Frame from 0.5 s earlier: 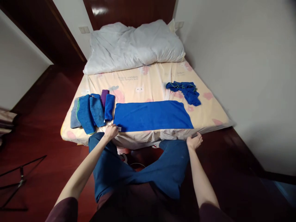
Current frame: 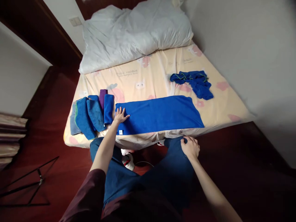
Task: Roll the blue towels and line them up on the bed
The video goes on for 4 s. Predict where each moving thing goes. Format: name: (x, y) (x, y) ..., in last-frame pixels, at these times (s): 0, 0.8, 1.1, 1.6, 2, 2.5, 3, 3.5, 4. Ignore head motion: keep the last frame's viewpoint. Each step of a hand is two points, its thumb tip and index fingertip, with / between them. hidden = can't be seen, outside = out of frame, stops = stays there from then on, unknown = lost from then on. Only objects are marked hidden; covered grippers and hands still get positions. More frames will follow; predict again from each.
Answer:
long folded blue towel with white tag: (158, 115) (158, 115) (158, 115) (144, 110) (143, 112) (144, 112) (143, 112) (145, 113) (143, 112)
left hand: (129, 115)/(124, 108) (136, 120)/(133, 114) (134, 122)/(132, 115) stops
right hand: (184, 139)/(183, 137) (182, 135)/(181, 134) (174, 127)/(176, 119) (176, 99)/(181, 96) (191, 93)/(193, 93) (188, 92)/(190, 91) (167, 104)/(170, 98) (183, 98)/(187, 94) (169, 109)/(170, 101)

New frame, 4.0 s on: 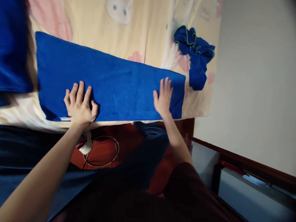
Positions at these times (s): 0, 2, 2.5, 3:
long folded blue towel with white tag: (116, 88) (131, 92) stops
right hand: (156, 91)/(161, 79) (120, 142)/(124, 127) (128, 137)/(132, 121) (128, 137)/(134, 119)

